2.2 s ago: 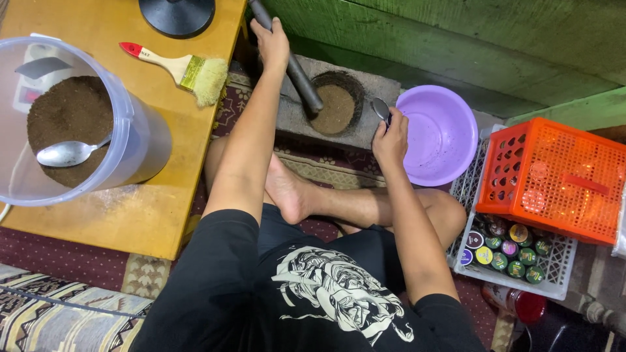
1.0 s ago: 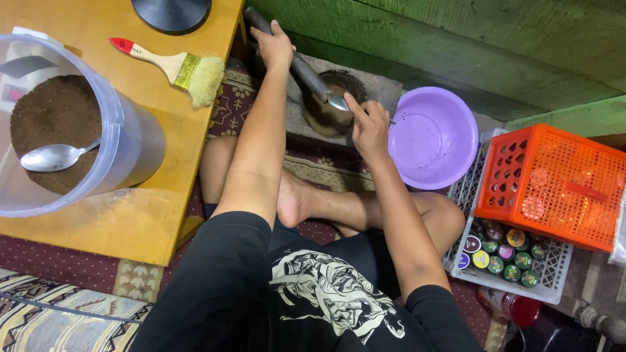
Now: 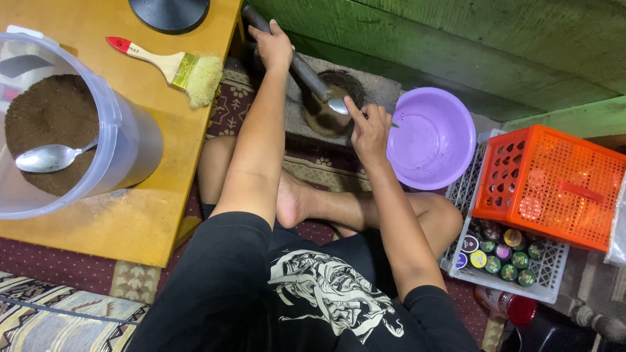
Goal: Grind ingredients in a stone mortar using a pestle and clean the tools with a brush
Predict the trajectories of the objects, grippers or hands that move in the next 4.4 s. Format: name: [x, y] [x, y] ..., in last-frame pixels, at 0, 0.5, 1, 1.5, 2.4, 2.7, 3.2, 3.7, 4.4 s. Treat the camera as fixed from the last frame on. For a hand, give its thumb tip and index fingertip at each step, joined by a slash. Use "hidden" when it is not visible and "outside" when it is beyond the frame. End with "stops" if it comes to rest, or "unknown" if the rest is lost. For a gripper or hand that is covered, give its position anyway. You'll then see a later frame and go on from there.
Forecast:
small metal spoon: [362, 114] [364, 113] [367, 106] [372, 105] [369, 96] [373, 103] [370, 96] [368, 97] [354, 105]
right hand: [358, 114]/[345, 97] [361, 112]/[344, 95] [359, 105]/[345, 91] [362, 105]/[350, 90] [354, 96]/[347, 85] [359, 105]/[349, 89] [359, 96]/[346, 80] [353, 96]/[345, 85] [343, 109]/[336, 96]

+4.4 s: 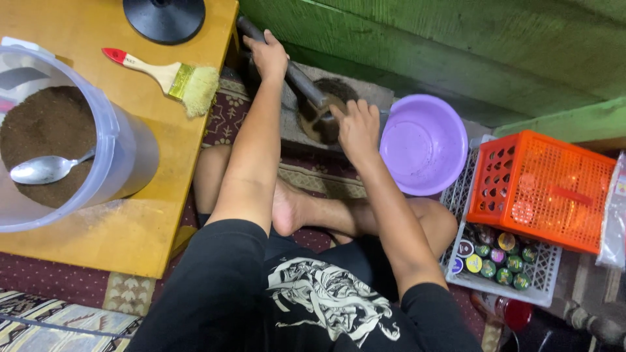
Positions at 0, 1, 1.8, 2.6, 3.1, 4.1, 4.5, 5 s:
small metal spoon: [350, 113] [363, 107] [356, 111] [367, 111] [376, 112] [363, 115] [362, 115] [374, 130]
right hand: [340, 117]/[333, 104] [348, 106]/[343, 91] [346, 112]/[341, 100] [356, 113]/[344, 96] [365, 115]/[359, 92] [364, 118]/[352, 105] [362, 116]/[352, 110] [375, 132]/[366, 113]

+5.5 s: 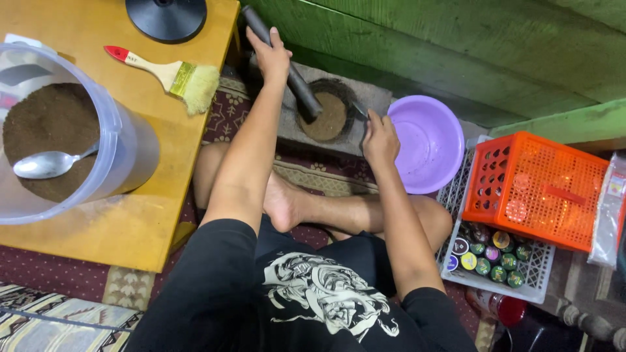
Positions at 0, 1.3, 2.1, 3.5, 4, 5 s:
dark gray cylindrical pestle: [282, 63] [315, 112] [312, 122] [329, 129] [334, 110] [330, 93]
small metal spoon: [371, 119] [385, 115] stops
left hand: [273, 31]/[249, 26] [331, 91]/[325, 106] [330, 105]/[321, 123] [349, 120]/[338, 135] [354, 100]/[344, 117] [349, 79]/[338, 95]
right hand: [371, 123]/[370, 110] [369, 112]/[382, 112] stops

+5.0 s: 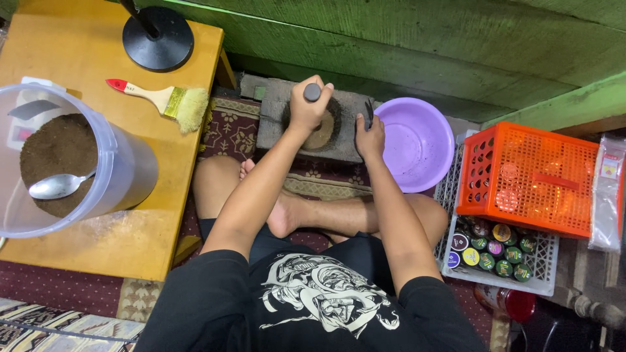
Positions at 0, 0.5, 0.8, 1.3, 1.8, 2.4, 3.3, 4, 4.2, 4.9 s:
dark gray cylindrical pestle: [313, 101] [302, 102] [302, 105] [303, 113] [299, 108] [303, 104] [309, 97] [321, 106] [321, 113] [311, 128]
left hand: [329, 86]/[321, 101] [317, 84]/[308, 103] [318, 90]/[310, 105] [319, 99]/[311, 115] [314, 89]/[307, 103] [317, 83]/[310, 98] [324, 76]/[320, 96] [341, 91]/[334, 106] [339, 101]/[331, 115] [329, 114]/[323, 131]

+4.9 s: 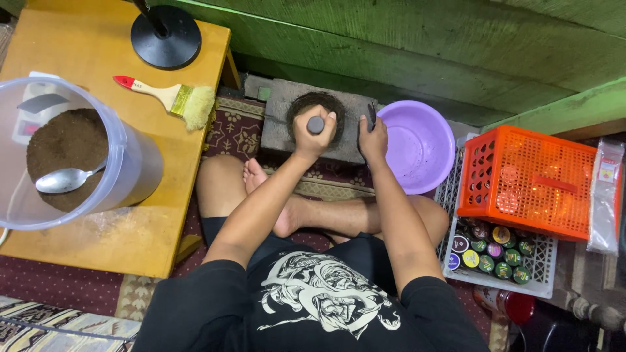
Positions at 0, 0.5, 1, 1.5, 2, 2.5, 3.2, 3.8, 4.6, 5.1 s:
dark gray cylindrical pestle: [315, 126] [307, 118] [302, 110] [312, 105] [311, 116] [302, 96] [286, 93] stops
small metal spoon: [372, 119] [373, 119] [373, 119] [373, 119] [373, 118] [370, 123] [349, 131] [353, 128] [348, 131] [347, 130]
left hand: [332, 112]/[327, 129] [321, 104]/[316, 120] [315, 95]/[309, 108] [325, 86]/[320, 100] [326, 101]/[320, 119] [311, 97]/[302, 89] [274, 76]/[281, 80] stops
right hand: [361, 117]/[370, 121] [362, 117]/[370, 121] [362, 117]/[371, 120] [361, 117]/[369, 122] [362, 116]/[369, 121] [361, 119]/[372, 121] [348, 133]/[346, 126] [355, 132]/[353, 121] [350, 135]/[350, 133] [348, 134]/[345, 135]

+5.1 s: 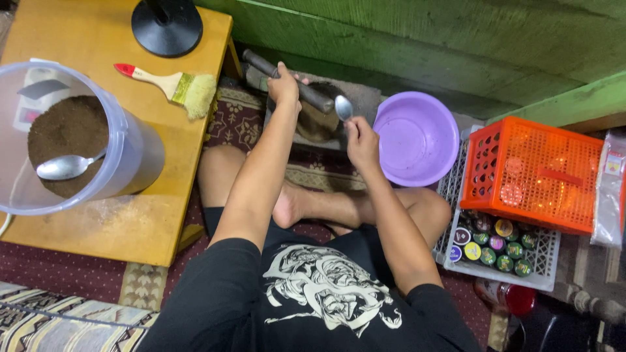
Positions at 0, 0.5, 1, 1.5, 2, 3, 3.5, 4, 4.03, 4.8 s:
dark gray cylindrical pestle: [289, 81] [287, 83] [287, 82] [286, 82] [284, 76] [308, 79] stops
paintbrush with red-tipped handle: [169, 85] [169, 85] [169, 85] [169, 85] [169, 85] [169, 85] [169, 85] [169, 85] [169, 85] [276, 101]
left hand: [278, 65]/[284, 72] [277, 63]/[284, 74] [277, 64]/[282, 73] [281, 65]/[283, 73] [288, 63]/[282, 62] [316, 74]/[301, 68] [311, 85]/[297, 70] [213, 95]/[206, 86] [214, 98]/[198, 82] [267, 112]/[257, 103]
right hand: [351, 125]/[348, 126] [348, 130]/[348, 127] [353, 129]/[352, 125] [355, 125]/[348, 126] [351, 126]/[352, 112] [358, 128]/[353, 120] [357, 129]/[352, 121] [353, 129]/[349, 123] [353, 130]/[349, 122] [345, 130]/[339, 123]

